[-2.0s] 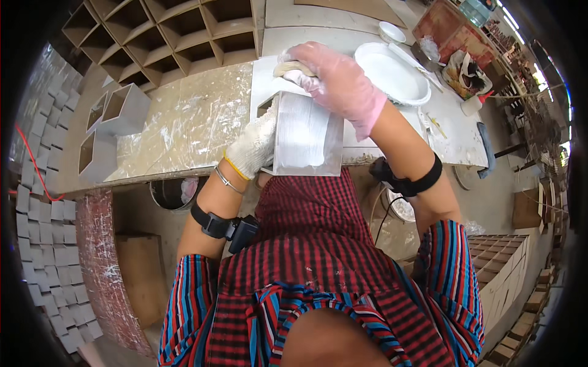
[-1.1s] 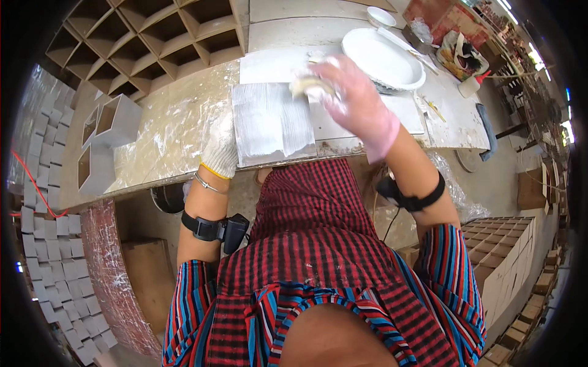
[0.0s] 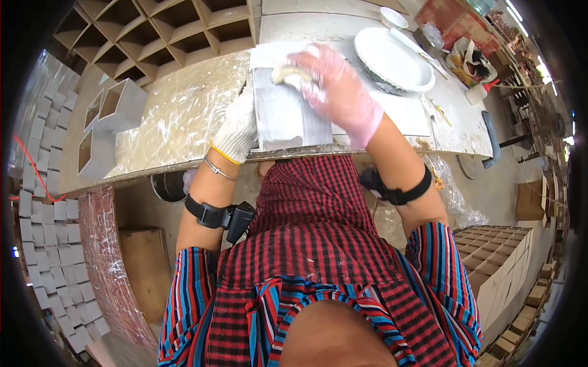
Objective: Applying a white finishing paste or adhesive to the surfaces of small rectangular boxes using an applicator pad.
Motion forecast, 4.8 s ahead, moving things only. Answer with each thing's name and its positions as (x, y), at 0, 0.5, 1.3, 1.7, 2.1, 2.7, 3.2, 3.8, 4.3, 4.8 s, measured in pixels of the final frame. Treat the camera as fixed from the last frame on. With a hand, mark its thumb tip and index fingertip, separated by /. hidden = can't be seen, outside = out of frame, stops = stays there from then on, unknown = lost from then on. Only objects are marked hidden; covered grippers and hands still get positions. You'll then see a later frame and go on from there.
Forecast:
small open-ended box, partly coated white: (288, 110) (294, 118) (282, 107) (287, 108) (270, 91) (264, 87) (262, 84) (264, 87) (283, 108) (291, 113)
beige cloth applicator pad: (290, 75) (275, 71) (350, 60) (333, 75) (330, 86) (286, 100) (307, 64) (316, 73) (309, 77) (303, 46)
left hand: (251, 81)/(271, 79) (263, 83)/(279, 82) (239, 81)/(262, 76) (244, 92)/(270, 81) (237, 92)/(259, 76) (276, 88)/(281, 73) (239, 75)/(269, 58) (224, 81)/(257, 62) (273, 102)/(281, 86) (278, 112)/(287, 94)
right hand: (294, 91)/(289, 65) (279, 83)/(272, 67) (364, 41)/(340, 37) (346, 54)/(323, 49) (337, 70)/(320, 58) (281, 103)/(282, 87) (299, 73)/(302, 64) (305, 83)/(311, 63) (305, 90)/(293, 74) (298, 64)/(303, 45)

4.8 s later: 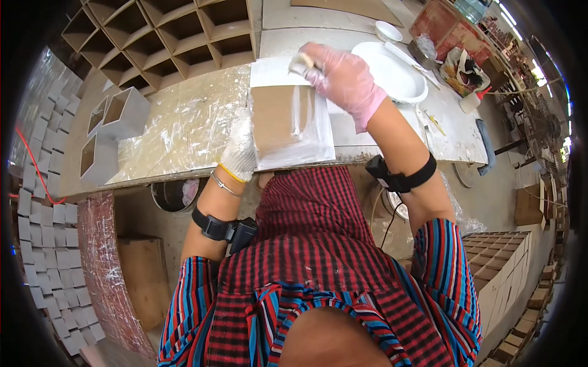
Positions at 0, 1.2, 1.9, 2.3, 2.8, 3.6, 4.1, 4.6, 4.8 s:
small open-ended box, partly coated white: (290, 127) (268, 107) (265, 98) (276, 117) (281, 106) (268, 106) (276, 114) (281, 123) (280, 122)
beige cloth applicator pad: (303, 62) (351, 60) (294, 103) (262, 87) (266, 112) (285, 130) (313, 72) (327, 72) (309, 88)
left hand: (279, 125)/(287, 109) (230, 92)/(253, 77) (237, 87)/(267, 70) (246, 92)/(266, 78) (247, 95)/(272, 83) (232, 91)/(256, 80) (235, 95)/(258, 85) (233, 91)/(263, 86) (237, 94)/(266, 89)
right hand: (298, 80)/(303, 62) (363, 49)/(355, 50) (297, 118)/(293, 99) (287, 88)/(258, 63) (273, 132)/(263, 117) (291, 144)/(280, 130) (306, 87)/(306, 68) (328, 70)/(323, 66) (310, 94)/(314, 81)

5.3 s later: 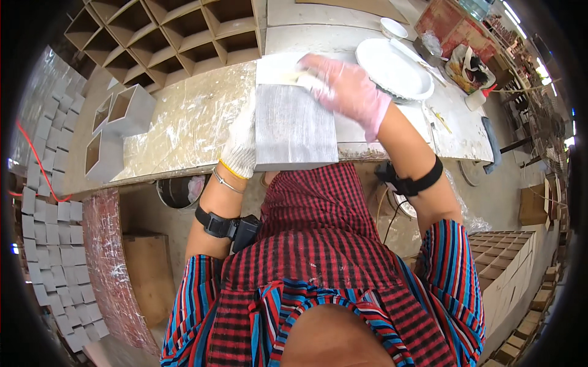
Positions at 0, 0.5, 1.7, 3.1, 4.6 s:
beige cloth applicator pad: (300, 78) (273, 98) (363, 76) (275, 131) (328, 97)
left hand: (248, 97)/(272, 91) (266, 101)/(283, 91) (243, 104)/(265, 99) (253, 103)/(288, 99) (255, 116)/(274, 103)
right hand: (305, 86)/(301, 67) (292, 111)/(282, 87) (366, 69)/(352, 55) (295, 138)/(285, 122) (336, 89)/(319, 82)

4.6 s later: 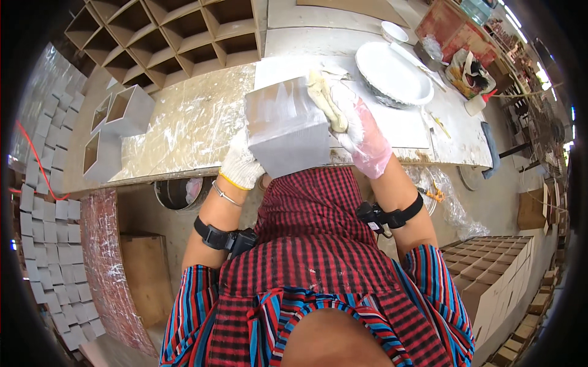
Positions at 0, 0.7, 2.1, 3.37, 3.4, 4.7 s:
small open-ended box, partly coated white: (288, 127) (290, 136) (297, 143) (296, 146) (298, 145) (283, 133)
beige cloth applicator pad: (326, 102) (297, 125) (265, 92) (262, 116) (269, 102) (273, 191)
left hand: (253, 119)/(272, 107) (252, 110)/(278, 107) (265, 112)/(284, 108) (265, 118)/(281, 113) (268, 116)/(283, 112) (241, 106)/(265, 104)
right hand: (334, 94)/(316, 86) (307, 127)/(305, 110) (274, 104)/(269, 85) (270, 125)/(258, 112) (274, 108)/(264, 94) (288, 194)/(286, 186)

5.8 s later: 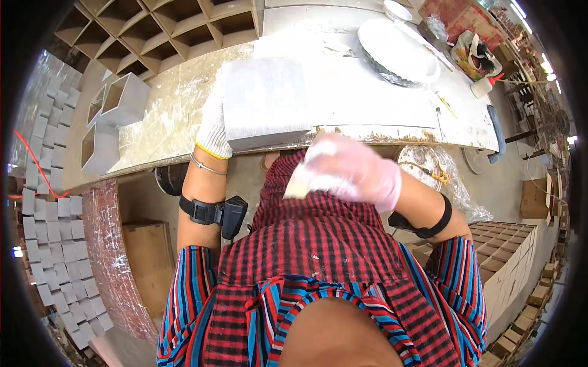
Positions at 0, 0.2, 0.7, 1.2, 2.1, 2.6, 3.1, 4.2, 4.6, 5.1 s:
small open-ended box, partly coated white: (265, 103) (273, 105) (295, 103) (279, 97) (266, 79) (263, 81) (267, 85) (287, 106) (295, 104) (293, 102)
beige cloth applicator pad: (300, 186) (359, 74) (340, 56) (318, 68) (283, 86) (299, 65) (299, 70) (286, 75) (277, 79) (267, 137)
left hand: (222, 77)/(251, 70) (228, 75)/(251, 69) (258, 95)/(281, 85) (247, 85)/(281, 74) (250, 79)/(270, 68) (236, 73)/(264, 58) (232, 78)/(267, 62) (264, 103)/(289, 93) (299, 99)/(306, 89) (254, 87)/(284, 78)
right hand: (317, 175)/(305, 162) (363, 65)/(353, 54) (351, 46)/(334, 37) (328, 76)/(322, 68) (284, 107)/(284, 94) (307, 75)/(311, 64) (314, 82)/(312, 66) (304, 82)/(299, 69) (291, 94)/(290, 80) (281, 141)/(266, 132)

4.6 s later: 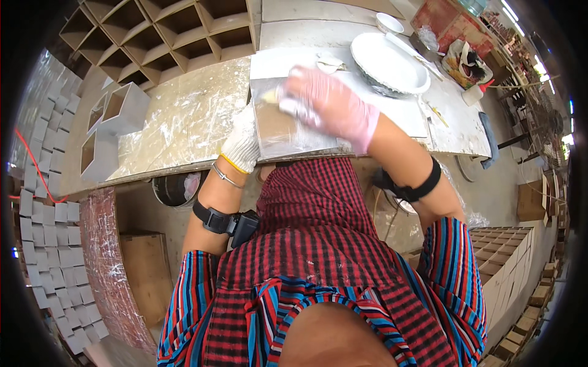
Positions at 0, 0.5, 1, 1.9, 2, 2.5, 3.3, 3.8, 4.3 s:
small open-ended box, partly coated white: (290, 118) (289, 116) (295, 126) (291, 124) (288, 121) (288, 124) (287, 125) (298, 131) (286, 127)
beige cloth applicator pad: (274, 95) (265, 150) (248, 115) (255, 129) (254, 155) (295, 90) (272, 132) (257, 107) (292, 109)
left hand: (294, 113)/(301, 104) (252, 102)/(280, 94) (263, 103)/(283, 102) (267, 106)/(284, 103) (253, 112)/(276, 104) (245, 105)/(275, 102) (248, 97)/(278, 97) (267, 100)/(287, 103) (247, 96)/(272, 96)
right hand: (287, 109)/(286, 96) (277, 153)/(264, 145) (271, 125)/(253, 108) (262, 136)/(257, 121) (270, 159)/(262, 149) (299, 116)/(298, 101) (291, 146)/(277, 132) (274, 118)/(269, 105) (302, 122)/(300, 114)

